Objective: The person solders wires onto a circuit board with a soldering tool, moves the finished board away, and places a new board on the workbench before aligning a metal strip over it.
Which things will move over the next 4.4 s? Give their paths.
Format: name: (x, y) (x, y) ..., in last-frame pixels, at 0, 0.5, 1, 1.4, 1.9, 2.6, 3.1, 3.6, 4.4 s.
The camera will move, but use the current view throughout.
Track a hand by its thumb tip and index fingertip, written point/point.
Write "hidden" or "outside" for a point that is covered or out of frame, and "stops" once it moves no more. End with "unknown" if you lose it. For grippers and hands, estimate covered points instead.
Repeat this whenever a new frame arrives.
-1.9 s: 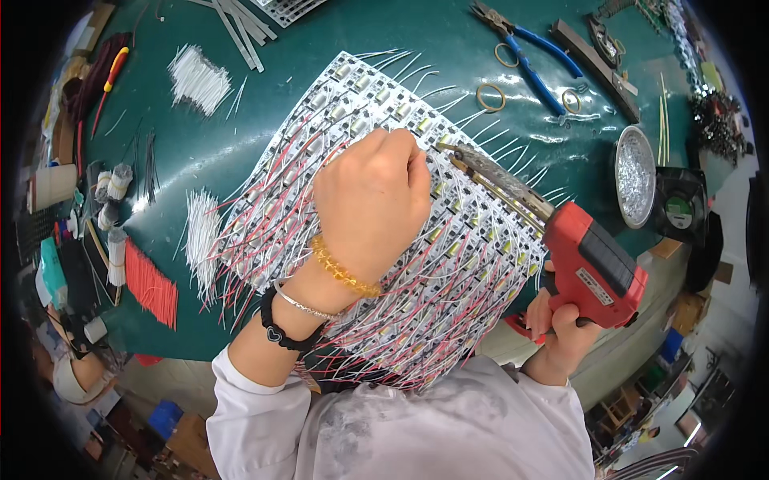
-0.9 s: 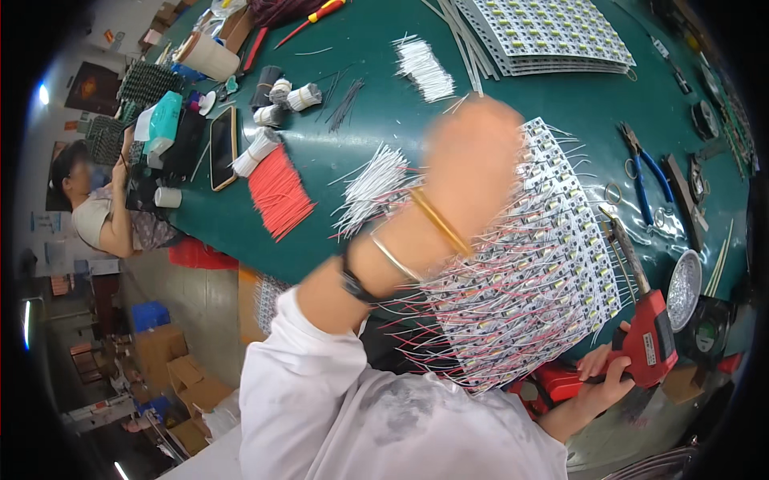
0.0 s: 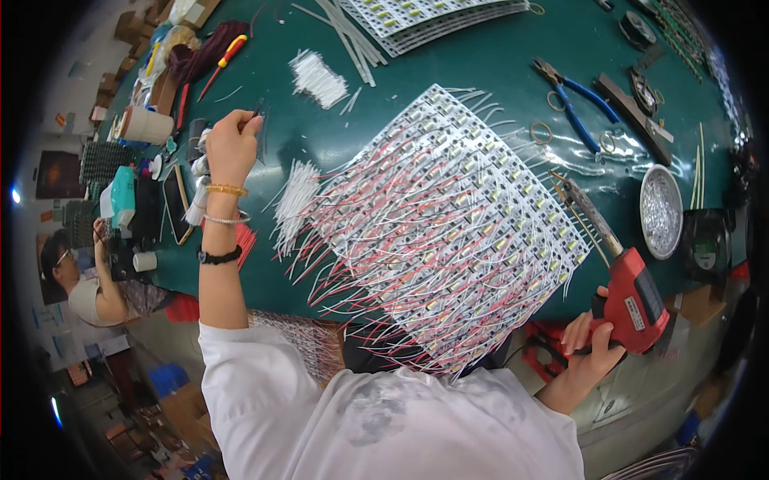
red soldering gun: (630, 282) (635, 290) (630, 289) (617, 288) (598, 289) (624, 303) (607, 296) (607, 301) (625, 320)
small bunch of dark wires: (258, 114) (224, 72) (498, 178) (496, 181) (496, 182) (502, 186) (512, 192) (512, 192) (523, 204)
left hand: (255, 119)/(250, 115) (223, 70)/(219, 72) (480, 180)/(474, 181) (494, 191)/(482, 196) (493, 190)/(481, 193) (486, 181)/(481, 184) (507, 200)/(496, 206) (508, 199)/(497, 205) (519, 212)/(509, 218)
right hand: (612, 321)/(605, 285) (614, 331)/(607, 291) (609, 337)/(601, 292) (598, 346)/(595, 295) (566, 344)/(580, 308) (597, 358)/(597, 308) (582, 352)/(590, 305) (581, 351)/(589, 306) (608, 369)/(604, 318)

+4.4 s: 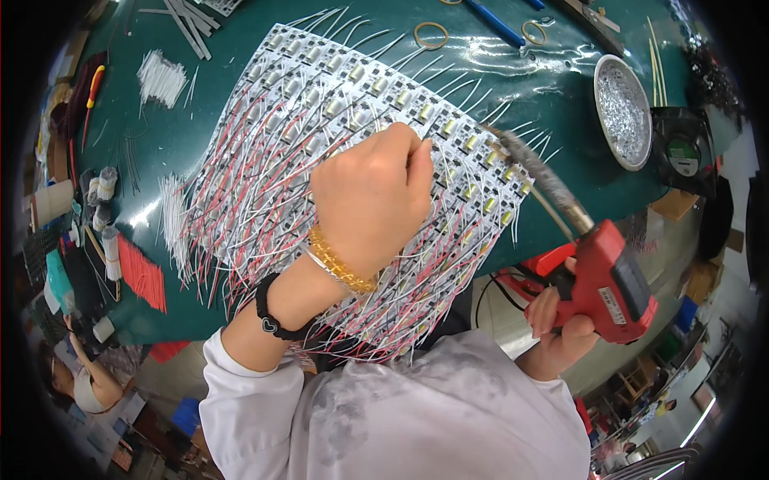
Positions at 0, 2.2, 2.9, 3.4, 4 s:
red soldering gun: (603, 259) (580, 264) (601, 274) (611, 285) (585, 283)
small bunch of dark wires: (428, 134) (451, 147) (451, 149) hidden hidden
left hand: (425, 147)/(413, 159) (452, 160)/(435, 171) (450, 162)/(435, 170) (463, 176)/(455, 175) (463, 176)/(459, 173)
right hand: (591, 329)/(574, 254) (563, 332)/(570, 267) (585, 337)/(576, 275) (597, 344)/(580, 283) (559, 342)/(563, 291)

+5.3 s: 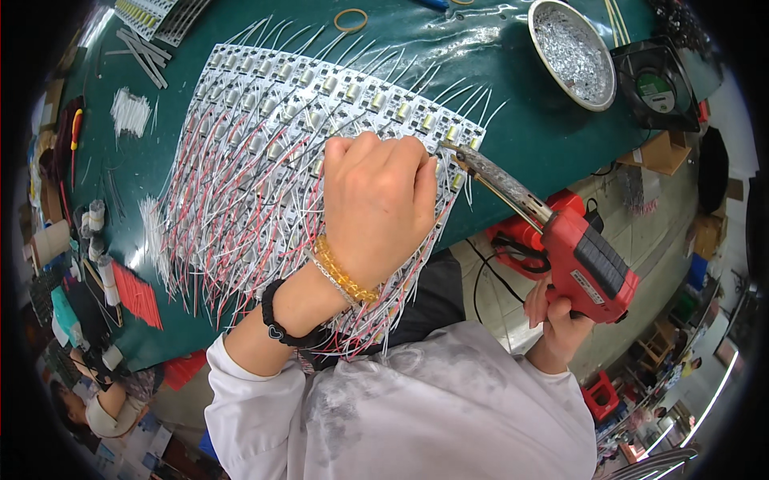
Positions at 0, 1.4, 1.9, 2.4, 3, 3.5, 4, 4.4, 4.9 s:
red soldering gun: (573, 250) (605, 211) (605, 221) (608, 226) (610, 241) (597, 275) (580, 270) (587, 270) (606, 224)
single dark wire: hidden (120, 137) (128, 164) (220, 167) hidden hidden hidden hidden hidden
left hand: (427, 164)/(420, 174) (126, 163)/(124, 159) (107, 143)/(120, 140) (211, 171)/(204, 139) (280, 178)/(277, 172) (436, 179)/(437, 180) unknown
right hand: (555, 312)/(554, 261) (588, 262)/(574, 213) (590, 271)/(575, 223) (591, 279)/(573, 228) (601, 307)/(574, 239) (591, 340)/(568, 268) (570, 334)/(559, 270) (573, 333)/(561, 267) (592, 277)/(576, 216)

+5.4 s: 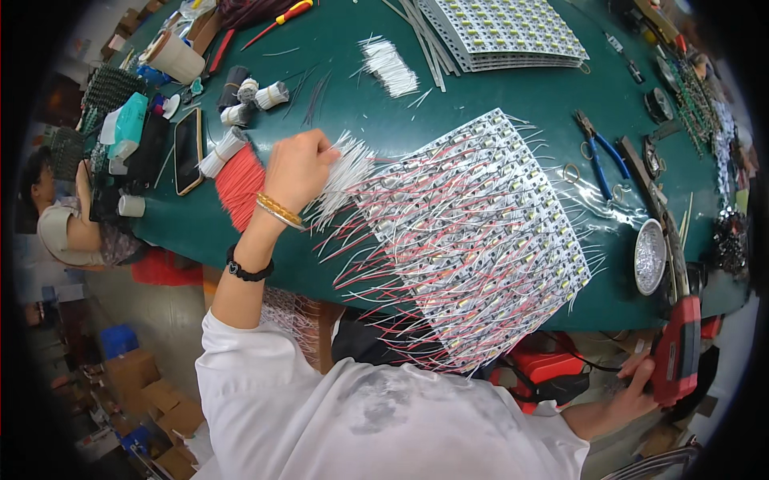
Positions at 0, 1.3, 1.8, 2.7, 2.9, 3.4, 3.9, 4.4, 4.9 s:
red soldering gun: (680, 330) (598, 180) (580, 174) (581, 179) (601, 189) (609, 208) (584, 200) (579, 201) (578, 200)
small bunch of white wires: (338, 149) (481, 118) (479, 120) (479, 120) (479, 112) (486, 136) stops
left hand: (331, 153)/(322, 150) (481, 123)/(467, 127) (480, 124)/(465, 130) (482, 126)/(464, 130) (476, 119)/(462, 122) (488, 138)/(476, 141) stops
right hand: (652, 361)/(667, 344) (590, 217)/(585, 214) (573, 207)/(568, 209) (566, 214)/(566, 211) (589, 223)/(581, 217) (593, 243)/(593, 229) (571, 238)/(576, 223) (573, 231)/(566, 227) (561, 237)/(566, 226)

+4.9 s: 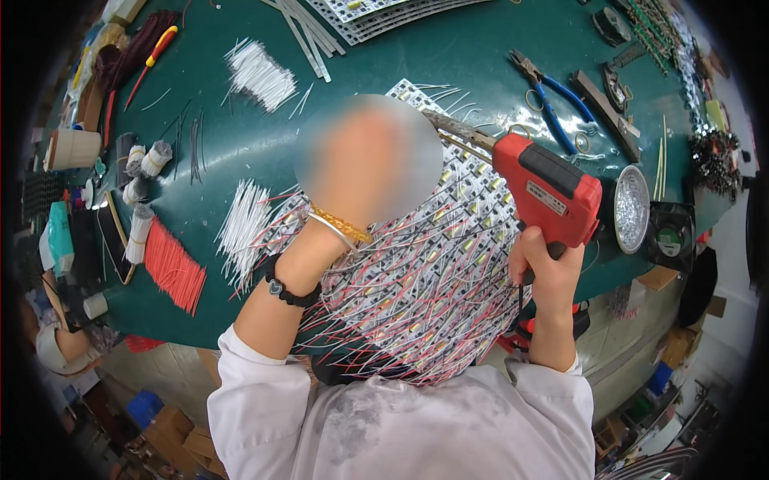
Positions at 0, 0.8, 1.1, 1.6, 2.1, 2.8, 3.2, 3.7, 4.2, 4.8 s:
red soldering gun: (533, 178) (646, 289) (652, 291) (595, 221) (554, 199) (575, 222) (581, 241) (560, 227) (568, 240) (601, 266)
small bunch of white wires: (394, 114) (391, 111) (377, 93) (411, 131) (415, 128) (415, 127) (432, 148) (431, 146) (428, 145) (443, 150)
left hand: (398, 120)/(383, 125) (398, 120)/(381, 123) (374, 104)/(360, 111) (410, 138)/(395, 143) (414, 140)/(399, 142) (409, 134)/(396, 138) (430, 156)/(415, 158) (425, 154)/(411, 160) (427, 153)/(412, 157) (429, 147)/(424, 143)
right hand: (517, 230)/(523, 211) (616, 325)/(619, 276) (636, 312)/(641, 297) (595, 284)/(574, 235) (559, 249)/(538, 233) (568, 273)/(552, 235) (577, 296)/(561, 251) (553, 277)/(547, 250) (534, 290)/(551, 257) (588, 314)/(570, 267)

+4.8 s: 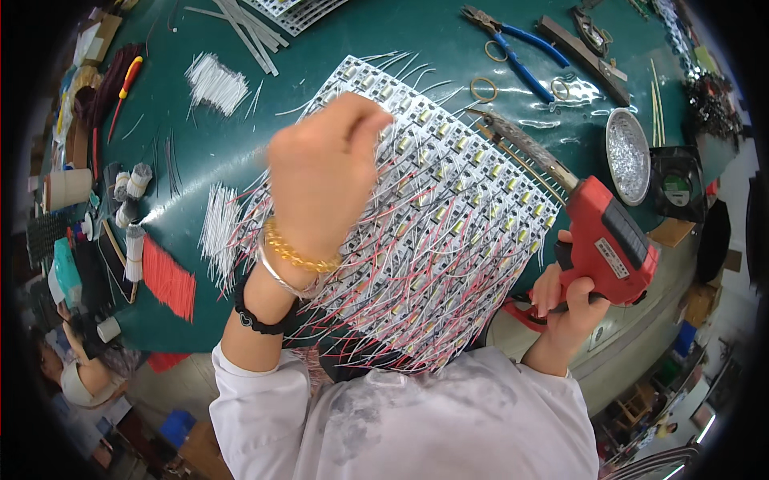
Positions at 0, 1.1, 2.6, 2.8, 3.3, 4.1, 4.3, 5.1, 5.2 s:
red soldering gun: (597, 222) (552, 212) (597, 245) (591, 244) (567, 228) (603, 247) (595, 260) (575, 257) (577, 259)
small bunch of white wires: (392, 119) (405, 134) (438, 145) (421, 141) (409, 160) (451, 158) (450, 163) stops
left hand: (376, 119)/(370, 115) (400, 139)/(388, 146) (428, 146)/(419, 148) (422, 148)/(409, 152) (422, 151)/(408, 156) (439, 159)/(430, 159) (440, 165)/(433, 166) stops
right hand: (587, 280)/(564, 228) (520, 278)/(535, 242) (588, 305)/(571, 248) (582, 310)/(566, 251) (555, 291)/(553, 248) (590, 314)/(576, 254) (584, 324)/(571, 264) (542, 317)/(555, 265) (553, 320)/(561, 266)

